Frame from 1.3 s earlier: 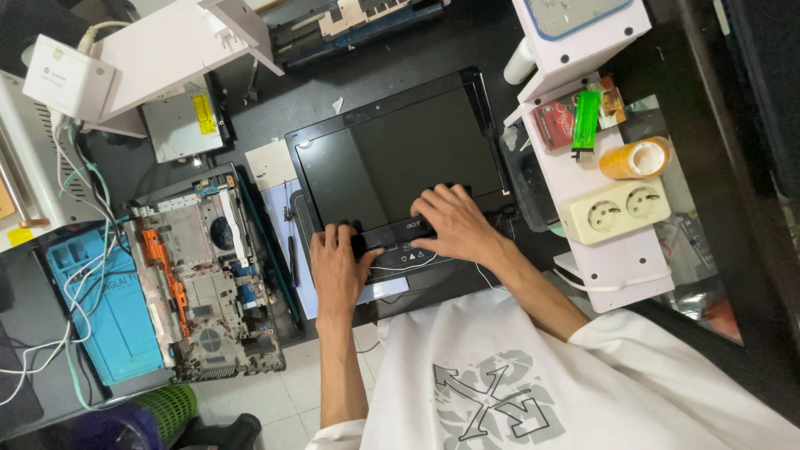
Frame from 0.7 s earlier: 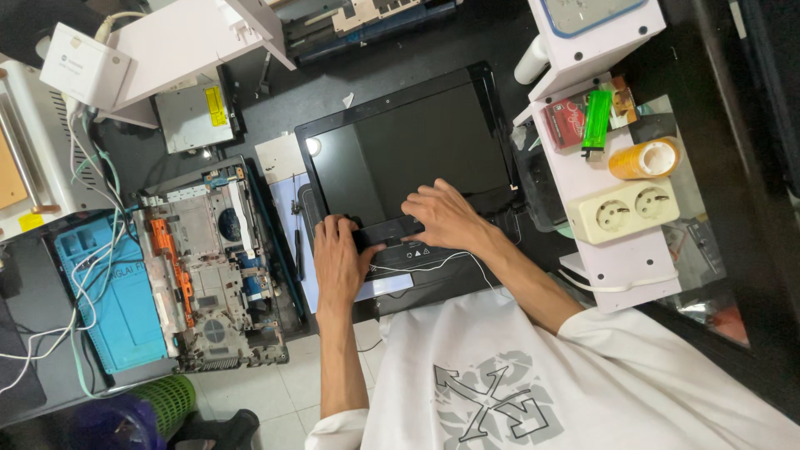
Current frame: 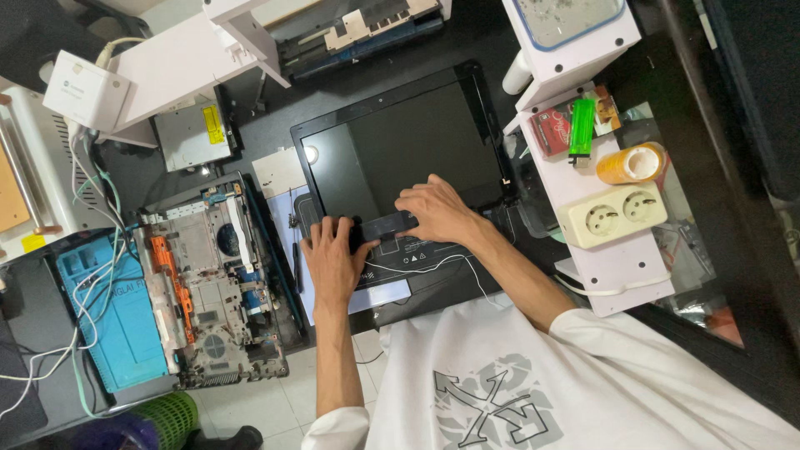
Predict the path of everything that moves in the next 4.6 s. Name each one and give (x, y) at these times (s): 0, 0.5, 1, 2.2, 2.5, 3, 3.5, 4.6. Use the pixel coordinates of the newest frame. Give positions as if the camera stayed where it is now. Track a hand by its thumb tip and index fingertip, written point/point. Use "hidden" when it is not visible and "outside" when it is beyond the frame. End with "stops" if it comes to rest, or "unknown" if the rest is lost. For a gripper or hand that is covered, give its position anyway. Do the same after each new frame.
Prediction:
left hand: (377, 240)/(352, 222) (379, 240)/(357, 220) (377, 247)/(354, 221) (332, 260)/(329, 248) (332, 259)/(330, 249) (338, 259)/(333, 247) (336, 258)/(334, 249) (334, 262)/(336, 255)
right hand: (399, 240)/(408, 216) (402, 240)/(407, 214) (400, 240)/(408, 216) (392, 244)/(401, 213) (392, 245)/(402, 215) (392, 242)/(396, 214) (363, 249)/(362, 219) (355, 255)/(354, 222)

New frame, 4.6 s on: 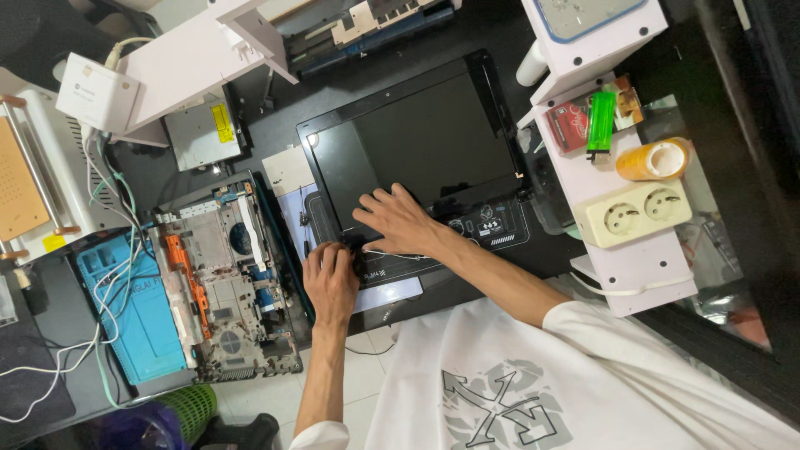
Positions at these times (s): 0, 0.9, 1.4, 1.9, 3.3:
black laptop screen with bezel: (411, 149) (414, 150) (413, 148) (429, 148) (422, 159)
left hand: (345, 259)/(347, 252) (347, 265)/(348, 259) (364, 259)/(351, 239) (371, 246)/(367, 222) (467, 222)/(457, 193)
right hand: (367, 251)/(365, 218) (359, 251)/(364, 215) (366, 249)/(371, 217) (456, 220)/(450, 194) (467, 225)/(485, 185)

